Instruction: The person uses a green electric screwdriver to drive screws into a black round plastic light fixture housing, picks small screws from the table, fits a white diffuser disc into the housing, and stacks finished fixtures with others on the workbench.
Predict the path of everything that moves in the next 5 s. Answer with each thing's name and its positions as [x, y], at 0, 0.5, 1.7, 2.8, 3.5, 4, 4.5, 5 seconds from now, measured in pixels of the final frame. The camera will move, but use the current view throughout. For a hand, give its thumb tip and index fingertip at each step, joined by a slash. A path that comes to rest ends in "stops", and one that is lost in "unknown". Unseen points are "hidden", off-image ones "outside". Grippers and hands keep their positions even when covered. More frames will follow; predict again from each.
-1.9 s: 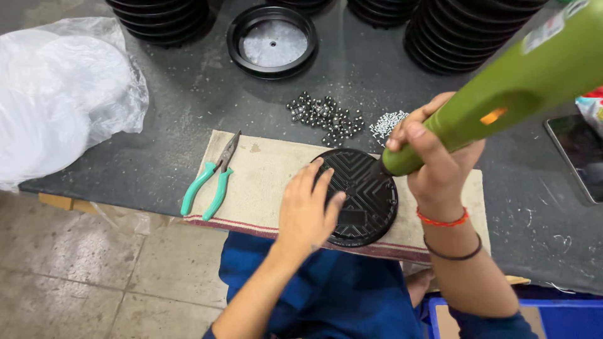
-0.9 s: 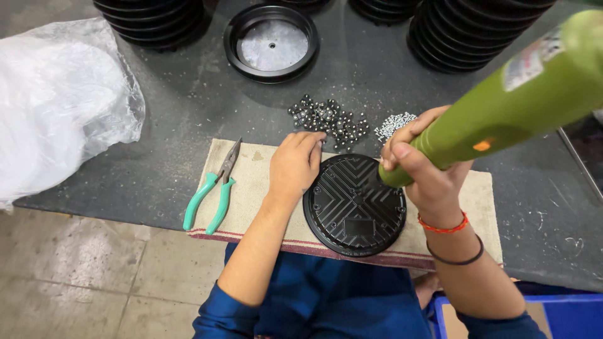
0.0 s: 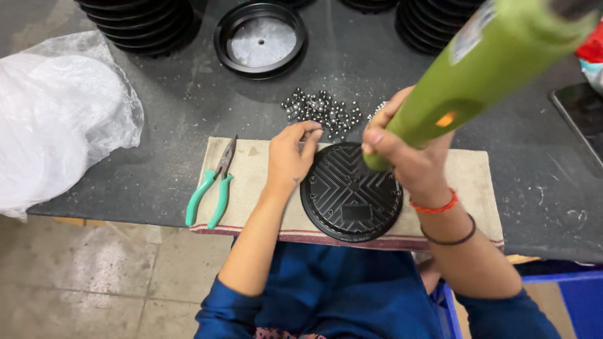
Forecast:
green electric screwdriver: [462, 80] [507, 84] [470, 87] [453, 93] [454, 82] [455, 95] [450, 94] [497, 67]
black round fixture housing: [351, 191] [351, 191] [351, 191] [351, 189] [350, 190] [350, 189] [350, 189] [356, 209]
small dark metal screw: [320, 130] [355, 175] [354, 172] [346, 175] [346, 175] [346, 175] [346, 175] [351, 197]
left hand: [319, 133]/[317, 125] [350, 178]/[351, 172] [349, 180]/[351, 175] [322, 164]/[324, 155] [319, 164]/[322, 154] [319, 164]/[323, 154] [321, 166]/[323, 153] [337, 255]/[352, 210]
right hand: [374, 132]/[392, 114] [406, 130]/[425, 112] [382, 129]/[399, 116] [374, 131]/[394, 117] [379, 125]/[396, 109] [384, 135]/[404, 118] [378, 138]/[397, 119] [422, 130]/[432, 93]

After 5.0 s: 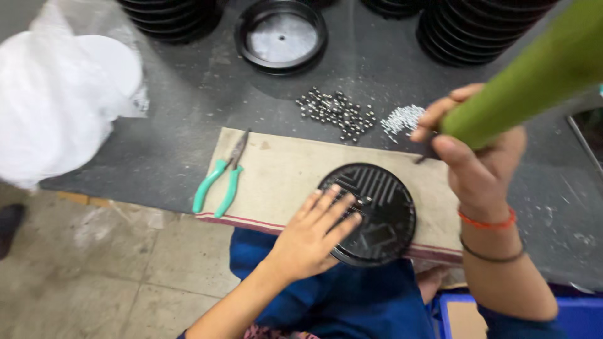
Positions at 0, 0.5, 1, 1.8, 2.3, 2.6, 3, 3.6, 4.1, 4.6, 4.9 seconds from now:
green electric screwdriver: [532, 80] [468, 19] stops
black round fixture housing: [365, 214] [371, 194] [364, 187] [360, 187] [358, 188] [358, 187] [362, 186] [352, 196] [349, 194] [359, 210] [354, 219]
white diffuser disc: [106, 68] [106, 68] [106, 68] [110, 47] [111, 45] [120, 50] [150, 71] [361, 223] [403, 213] [379, 232] [369, 236]
left hand: [341, 258]/[360, 214] [353, 152]/[351, 147] [164, 45]/[157, 44] [153, 43]/[91, 20] [153, 31]/[80, 12] [149, 43]/[83, 38] [132, 29]/[111, 11] [349, 241]/[342, 223] [308, 179]/[301, 165] [339, 223]/[350, 199] [329, 242]/[333, 209]
right hand: [442, 139]/[454, 103] [447, 154]/[454, 149] [411, 168]/[414, 160] [402, 168]/[407, 162] [400, 170]/[406, 163] [399, 171]/[405, 165] [404, 164]/[411, 158] [385, 233]/[406, 195] [443, 216]/[444, 205] [376, 228]/[394, 211] [355, 238]/[392, 210]

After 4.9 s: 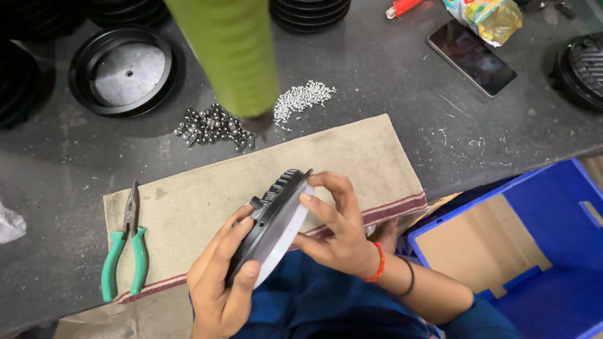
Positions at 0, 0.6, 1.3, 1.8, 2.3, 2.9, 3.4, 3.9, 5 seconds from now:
black round fixture housing: [267, 224] [294, 208] [291, 215] [277, 226] [277, 219] [276, 209] [277, 210] [278, 222] [254, 213]
white diffuser disc: [283, 235] [308, 221] hidden hidden hidden hidden hidden hidden hidden
left hand: [255, 258]/[247, 223] [288, 252]/[273, 212] [296, 253]/[282, 222] [298, 249]/[270, 214] [297, 243]/[268, 208] [284, 232]/[258, 197] [288, 232]/[258, 199] [293, 245]/[267, 211] [279, 225]/[252, 192]
right hand: [290, 235]/[301, 197] [311, 219]/[326, 191] [304, 217]/[328, 168] [301, 222]/[299, 196] [320, 175]/[311, 157] [295, 127]/[291, 123] [299, 132]/[294, 131] [298, 134]/[291, 132] [296, 209]/[272, 208]

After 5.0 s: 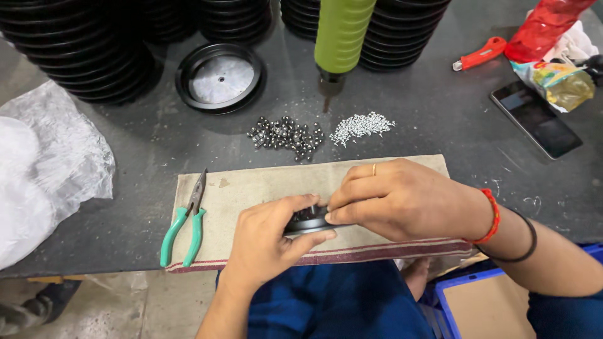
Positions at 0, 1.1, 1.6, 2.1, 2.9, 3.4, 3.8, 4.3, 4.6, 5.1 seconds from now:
green electric screwdriver: [343, 33] [475, 121] [461, 109] [438, 62] [359, 60] stops
black round fixture housing: [316, 218] [334, 210] [330, 207] [329, 199] [329, 230] [333, 235] [339, 225] [346, 211] [342, 224] [327, 227]
small silver screw: [329, 218] [342, 212] [340, 208] [328, 198] hidden hidden hidden hidden hidden hidden
left hand: [332, 236]/[314, 200] [343, 231]/[321, 195] [341, 227]/[320, 191] [324, 214]/[305, 183] [319, 256]/[308, 215] [344, 262]/[326, 222] [343, 247]/[329, 208] [354, 228]/[336, 191] [341, 242]/[332, 204] [330, 244]/[328, 207]
right hand: [356, 223]/[337, 217] [403, 163]/[405, 130] [383, 166]/[390, 127] [379, 138]/[369, 97] [344, 241]/[336, 210] [342, 248]/[341, 214] [372, 142]/[368, 135] [367, 142]/[365, 136] [381, 156]/[379, 148] [367, 236]/[343, 225]

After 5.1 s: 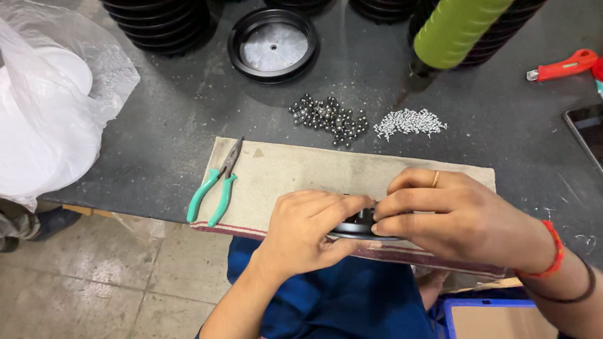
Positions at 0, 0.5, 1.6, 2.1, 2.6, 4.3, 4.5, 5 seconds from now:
green electric screwdriver: [454, 30] [454, 30] [552, 123] [531, 104] [406, 36] stops
black round fixture housing: [358, 222] [371, 216] [368, 198] [366, 190] [305, 205] hidden hidden hidden
small silver screw: [374, 227] [377, 221] [379, 198] [375, 189] hidden hidden hidden hidden
left hand: [357, 240]/[365, 201] [371, 238]/[364, 195] [376, 218]/[365, 175] [369, 210]/[361, 168] [291, 218]/[277, 183] [351, 225]/[350, 212] [325, 186]/[328, 171] [296, 73]/[290, 64]
right hand: [402, 241]/[380, 224] [447, 85]/[482, 37] [477, 155]/[483, 109] [423, 156]/[447, 107] [386, 201]/[418, 133] unknown

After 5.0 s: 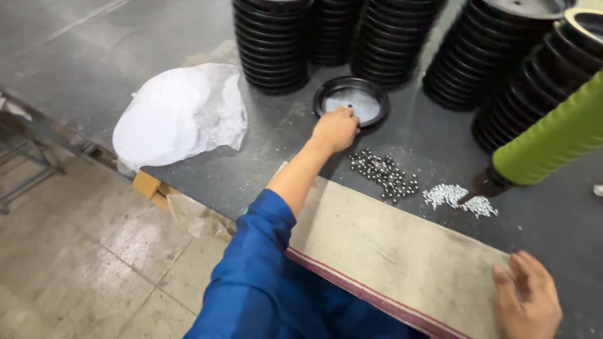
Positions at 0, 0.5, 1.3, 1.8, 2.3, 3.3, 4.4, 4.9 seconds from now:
green electric screwdriver: [551, 137] [551, 137] [493, 137] [528, 190] [494, 191] [472, 182] [502, 193] [500, 196]
black round fixture housing: [351, 104] [339, 128] [369, 251] stops
small dark metal screw: hidden hidden hidden hidden hidden [367, 179] [380, 234] [380, 234]
left hand: [359, 131]/[356, 123] [328, 161]/[326, 144] [363, 260]/[351, 223] [374, 196]/[369, 193] [362, 191]/[362, 184] [363, 183]/[366, 175] [373, 239]/[376, 234] [374, 238]/[375, 233]
right hand: [495, 266]/[513, 259] [499, 263]/[508, 254] [459, 125]/[473, 116] [497, 180]/[524, 162] [419, 196]/[441, 187] [396, 191]/[421, 182] [423, 197]/[446, 191] [421, 198]/[445, 189]

